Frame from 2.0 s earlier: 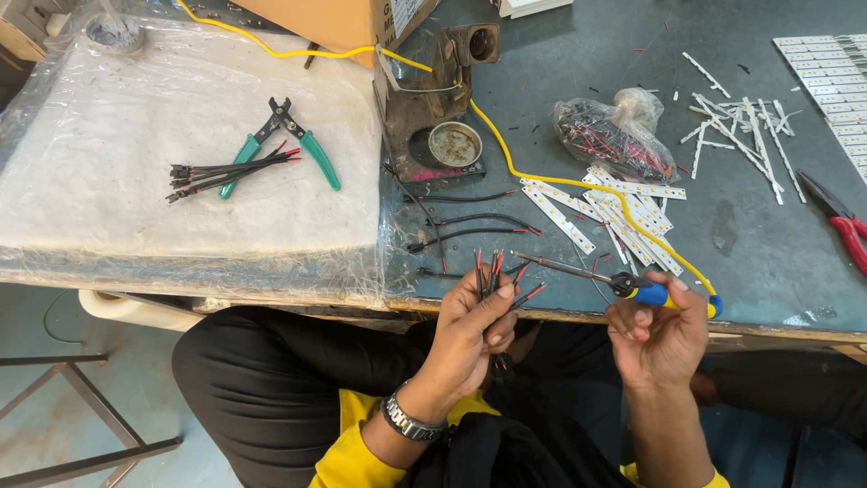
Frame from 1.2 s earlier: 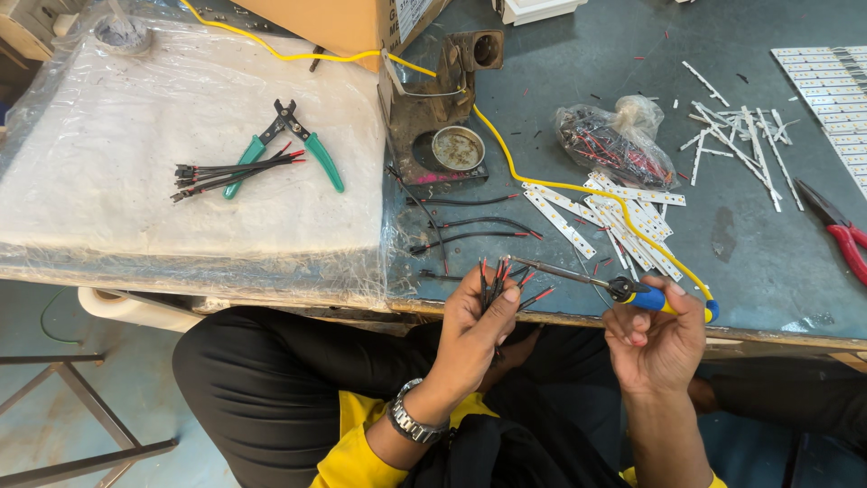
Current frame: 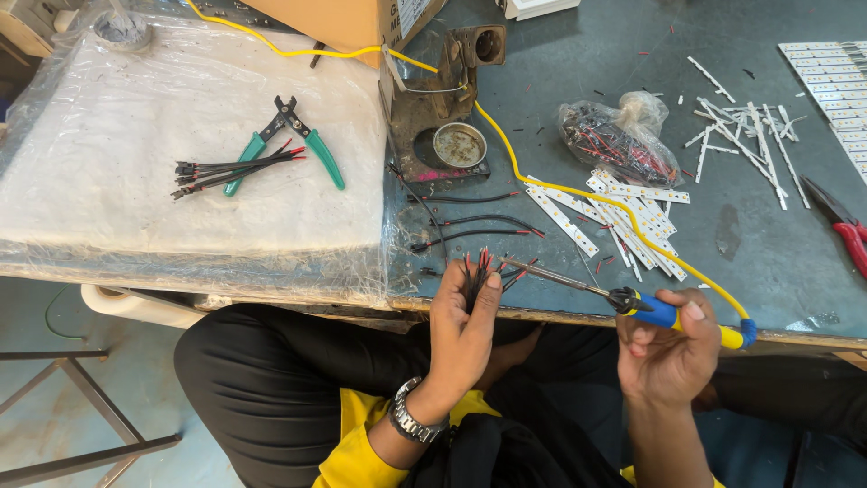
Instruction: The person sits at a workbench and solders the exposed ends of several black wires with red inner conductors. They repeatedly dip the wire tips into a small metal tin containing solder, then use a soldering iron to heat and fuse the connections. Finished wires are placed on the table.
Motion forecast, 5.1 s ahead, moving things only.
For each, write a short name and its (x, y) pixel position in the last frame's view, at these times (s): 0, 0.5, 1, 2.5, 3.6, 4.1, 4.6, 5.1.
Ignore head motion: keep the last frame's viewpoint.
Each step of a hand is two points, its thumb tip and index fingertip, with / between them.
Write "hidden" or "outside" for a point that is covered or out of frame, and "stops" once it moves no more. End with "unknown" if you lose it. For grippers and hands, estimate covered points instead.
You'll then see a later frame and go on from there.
bunch of black wires with red tips: (477, 285) (480, 287) (481, 287) (482, 288) (485, 302) (487, 312) stops
left hand: (496, 278)/(491, 285) (499, 281)/(493, 292) (502, 279)/(494, 291) (503, 280)/(500, 289) (496, 297)/(492, 305) (485, 293)/(492, 309) stops
right hand: (696, 310)/(664, 306) (692, 307)/(663, 303) (696, 307)/(666, 301) (708, 305)/(678, 300) (702, 297)/(673, 293) (682, 294)/(657, 290) stops

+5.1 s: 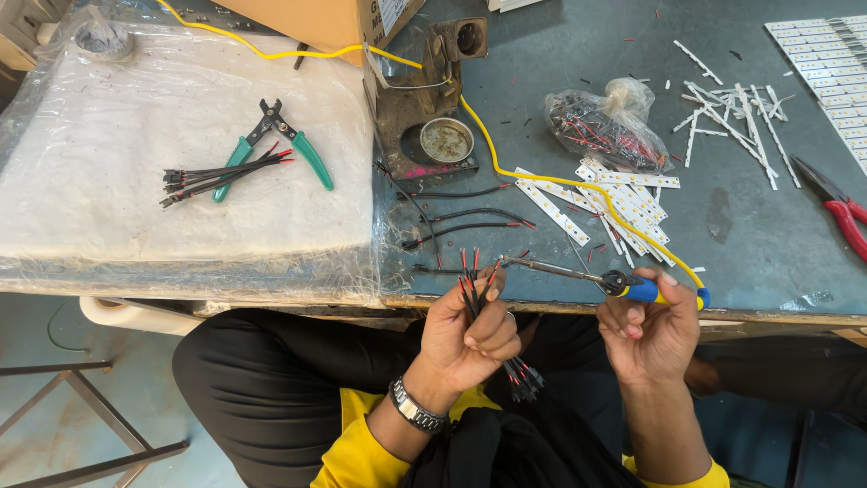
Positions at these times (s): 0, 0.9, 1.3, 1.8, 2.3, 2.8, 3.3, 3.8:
blue and yellow soldering iron: (620, 285) (627, 285) (676, 286) (665, 293) (640, 309) (634, 311) (684, 275) (671, 245)
bunch of black wires with red tips: (481, 304) (483, 297) (447, 308) (477, 308) (472, 309) (472, 308) (479, 329) (492, 345)
left hand: (479, 281)/(487, 298) (491, 291)/(487, 300) (455, 301)/(452, 308) (484, 295)/(476, 303) (482, 293)/(466, 303) (484, 292)/(467, 306) (481, 323)/(473, 326) (501, 337)/(498, 344)
right hand: (671, 279)/(645, 275) (676, 279)/(650, 275) (741, 290)/(714, 290) (730, 300)/(700, 306) (708, 324)/(678, 319) (701, 324)/(675, 321) (748, 281)/(726, 282) (722, 247)/(711, 242)

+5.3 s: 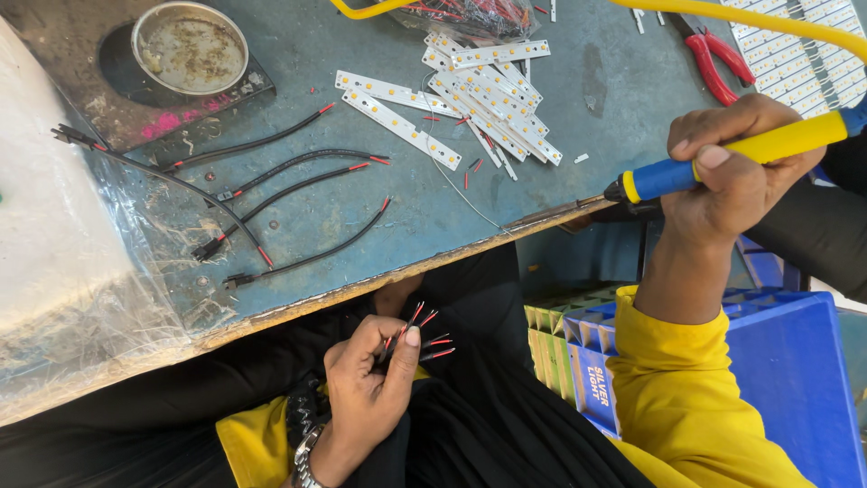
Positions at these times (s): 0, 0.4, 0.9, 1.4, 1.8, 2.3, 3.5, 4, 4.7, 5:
blue and yellow soldering iron: (664, 178) (661, 177) (660, 176) (663, 161) (662, 174) (618, 163) (574, 158) (494, 191) (443, 184) (444, 204)
bunch of black wires with red tips: (406, 346) (406, 345) (406, 344) (470, 348) (407, 274) (409, 310) (336, 343) (229, 401) outside (201, 414)
thin silver solder wire: (458, 192) (458, 192) (458, 192) (458, 192) (449, 187) (403, 169) stops
left hand: (414, 330)/(409, 340) (415, 329)/(410, 339) (414, 329)/(408, 340) (487, 367)/(442, 347) (489, 328)/(435, 266) (502, 357)/(428, 305) (322, 339)/(341, 331) (209, 389)/(203, 383) outside (177, 396)/(203, 397)
right hand: (720, 150)/(724, 143) (719, 150)/(724, 145) (716, 146)/(726, 136) (727, 129)/(726, 122) (726, 142)/(735, 123) (677, 138)/(670, 139) (646, 148)/(608, 162) (555, 196)/(528, 190) (511, 178)/(467, 185) (493, 182)/(455, 195)

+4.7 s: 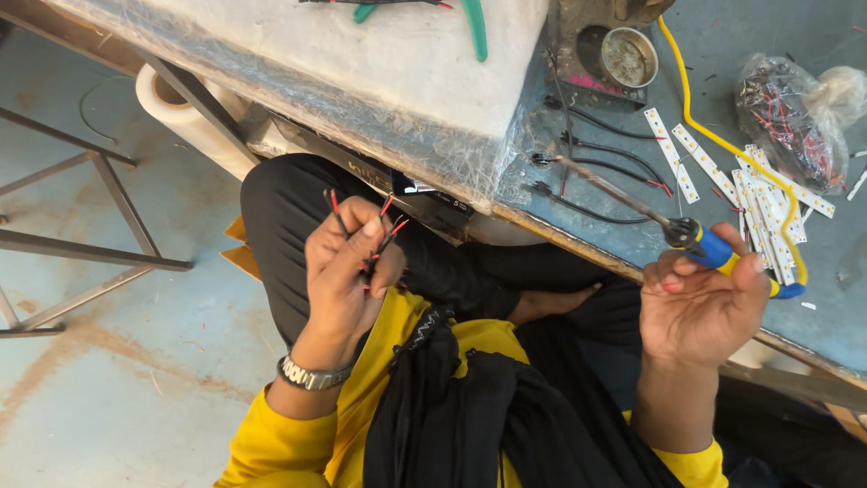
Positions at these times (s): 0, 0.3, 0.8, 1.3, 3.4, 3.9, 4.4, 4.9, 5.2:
blue and yellow soldering iron: (691, 239) (670, 256) (654, 261) (654, 260) (654, 264) (657, 262) (701, 263) (677, 276) (683, 279)
bunch of black wires with red tips: (363, 247) (454, 244) (494, 248) (519, 240) (520, 233) (520, 232) (534, 229) (519, 216) (498, 198)
left hand: (370, 224)/(378, 233) (456, 222)/(464, 235) (502, 218)/(508, 238) (527, 214)/(526, 233) (525, 213)/(528, 225) (527, 213)/(530, 227) (529, 217)/(526, 206) (542, 223)/(546, 210) (530, 221)/(540, 209)
right hand: (754, 270)/(715, 250) (726, 267)/(689, 254) (707, 279)/(678, 255) (703, 281)/(677, 253) (705, 286)/(679, 259) (708, 285)/(683, 258) (752, 290)/(725, 269) (736, 303)/(706, 280) (738, 306)/(710, 283)

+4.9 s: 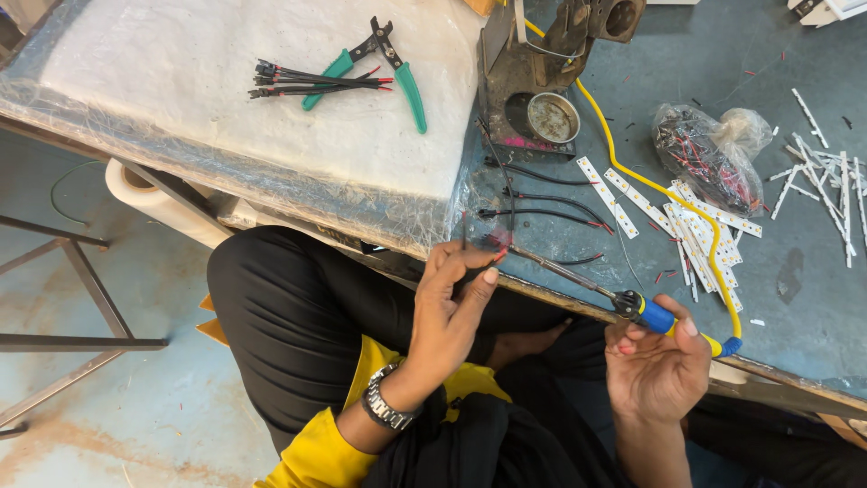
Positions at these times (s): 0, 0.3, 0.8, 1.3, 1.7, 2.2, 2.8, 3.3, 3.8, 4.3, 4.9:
blue and yellow soldering iron: (634, 306) (640, 309) (634, 307) (634, 307) (633, 306) (633, 305) (633, 305) (633, 305) (633, 303) (670, 290) (721, 286)
bunch of black wires with red tips: (471, 268) (452, 253) (469, 249) (469, 249) (469, 249) (459, 243) (463, 244) (465, 243) (462, 242) (468, 255) (418, 242)
left hand: (493, 274)/(497, 260) (484, 271)/(492, 259) (502, 269)/(505, 266) (504, 268)/(507, 266) (505, 268)/(509, 267) (498, 260)/(500, 262) (503, 263)/(503, 262) (505, 264)/(505, 263) (502, 262)/(501, 263) (486, 255)/(490, 266) (437, 263)/(410, 208)
right hand: (691, 327)/(660, 308) (693, 330)/(664, 310) (683, 324)/(655, 308) (681, 323)/(654, 306) (680, 322)/(653, 306) (679, 322)/(653, 305) (680, 322)/(653, 305) (680, 321)/(654, 305) (680, 320)/(654, 302) (720, 313)/(691, 298) (771, 322)/(746, 302)

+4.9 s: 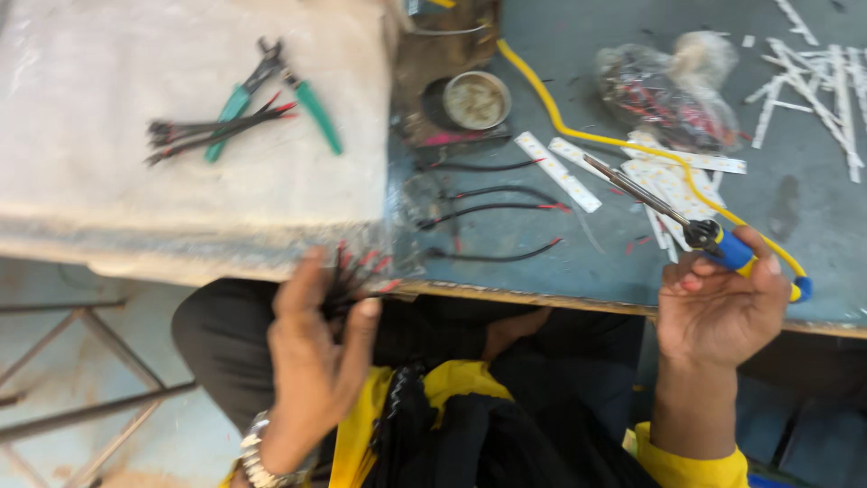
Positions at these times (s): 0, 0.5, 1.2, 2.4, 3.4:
blue and yellow soldering iron: (707, 237) (720, 224) (701, 235) (693, 230) (691, 234)
bunch of black wires with red tips: (347, 282) (302, 176) (344, 168) (310, 179) (310, 179)
bunch of black wires with red tips: (480, 191) (480, 191) (480, 191) (482, 189) (500, 188)
left hand: (371, 300)/(326, 251) (338, 183)/(344, 153) (376, 178)/(376, 141) (431, 205)/(464, 191) (494, 182)/(493, 162)
right hand: (768, 267)/(736, 251) (782, 255)/(754, 237) (764, 266)/(736, 249) (745, 273)/(712, 256) (753, 266)/(723, 254)

